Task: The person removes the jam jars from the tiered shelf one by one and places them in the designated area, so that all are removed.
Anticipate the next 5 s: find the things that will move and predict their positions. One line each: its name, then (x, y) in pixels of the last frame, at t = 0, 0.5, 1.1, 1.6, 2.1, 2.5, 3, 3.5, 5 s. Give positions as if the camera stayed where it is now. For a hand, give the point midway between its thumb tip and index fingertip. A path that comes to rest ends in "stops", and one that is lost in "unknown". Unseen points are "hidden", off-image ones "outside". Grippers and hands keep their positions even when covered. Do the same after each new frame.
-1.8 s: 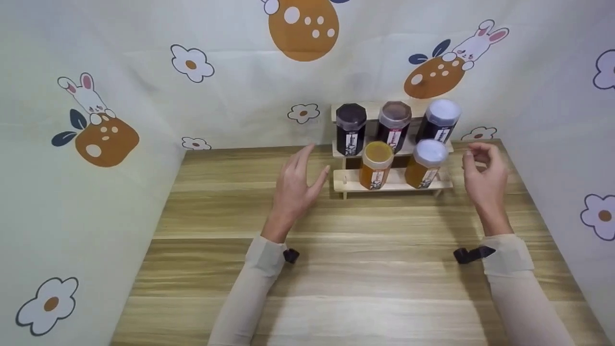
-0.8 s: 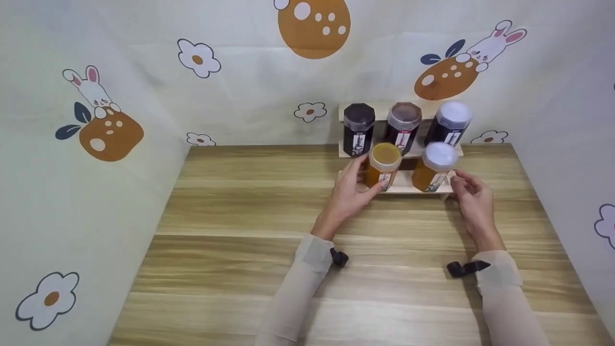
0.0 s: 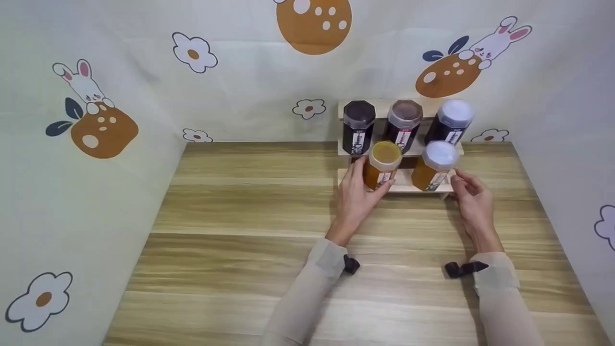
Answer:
orange jam jar with amber top: (382, 164) (365, 171) (320, 161) (315, 149) (315, 139) stops
left hand: (377, 171) (359, 178) (317, 167) (312, 156) (312, 152) (310, 149) (311, 151) (313, 159) (417, 177)

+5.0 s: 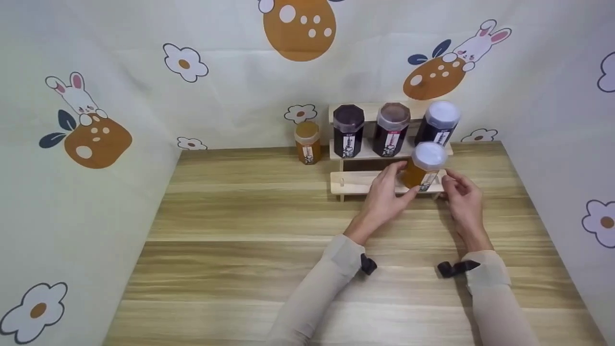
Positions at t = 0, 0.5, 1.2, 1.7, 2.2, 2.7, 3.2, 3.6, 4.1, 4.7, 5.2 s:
orange jam jar with white top: (424, 165) (425, 166) (426, 166) (405, 171) (365, 173) (326, 170) (294, 165) (285, 163) (281, 150) (279, 145) (278, 143)
left hand: (408, 178) (415, 174) (417, 175) (398, 179) (360, 180) (323, 176) (290, 171) (283, 170) (281, 159) (279, 155) (278, 154)

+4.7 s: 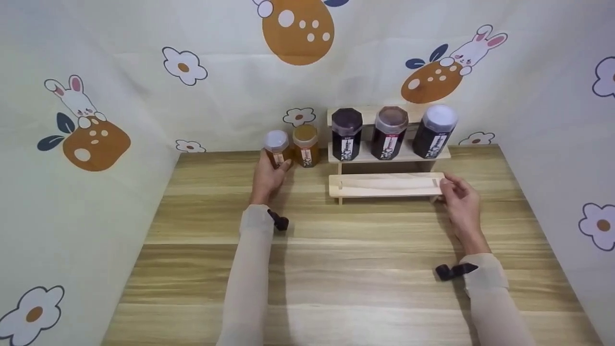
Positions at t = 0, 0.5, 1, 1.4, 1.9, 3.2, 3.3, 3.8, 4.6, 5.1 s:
dark jam jar with black top: (346, 135) (346, 135) (346, 135) (346, 135) (346, 134) (333, 145) (327, 145) (309, 150) (306, 167) (307, 166)
left hand: (277, 157) (277, 156) (271, 155) (290, 137) (337, 134) (328, 148) (323, 147) (305, 152) (303, 171) (303, 169)

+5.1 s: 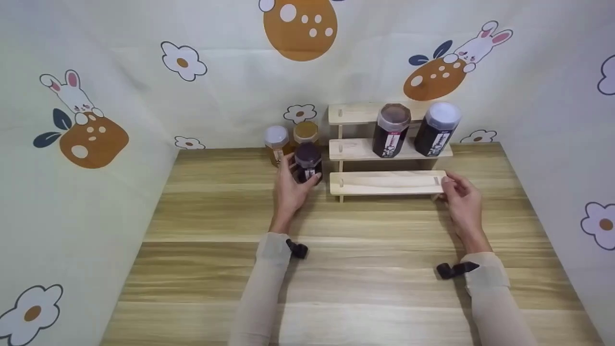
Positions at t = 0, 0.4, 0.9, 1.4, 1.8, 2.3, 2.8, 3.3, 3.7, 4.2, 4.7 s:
dark red jam jar with brown top: (391, 130) (391, 130) (391, 130) (391, 130) (391, 130) (390, 130) (390, 130) (388, 132) (382, 139) (350, 139) (314, 143)
left hand: (304, 167) (304, 168) (305, 162) (326, 142) (355, 144) (380, 141) (384, 139) (383, 140) (377, 148) (347, 147) (314, 148)

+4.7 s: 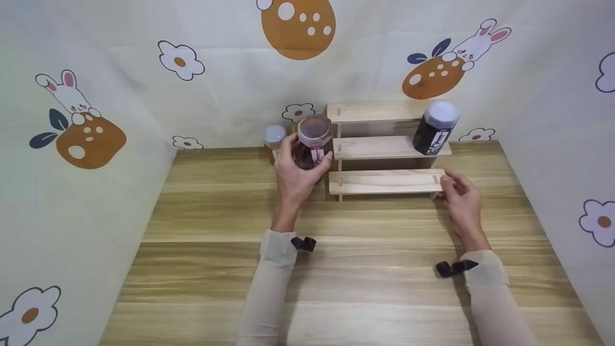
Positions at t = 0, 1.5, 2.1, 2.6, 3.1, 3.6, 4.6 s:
dark red jam jar with brown top: (313, 142) (271, 169) stops
left hand: (313, 147) (267, 173) (267, 171) (271, 169) (268, 151) (327, 147) (399, 145)

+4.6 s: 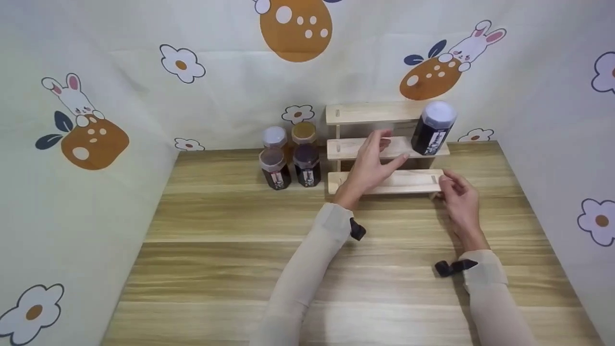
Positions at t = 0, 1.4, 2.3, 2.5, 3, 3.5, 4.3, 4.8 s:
dark jam jar with white top: (433, 128) (431, 129) (415, 140) (402, 140) (355, 139) (307, 141) (245, 146) (230, 156)
left hand: (397, 146) (424, 139) (408, 149) (397, 149) (351, 146) (305, 145) (246, 151) (231, 161)

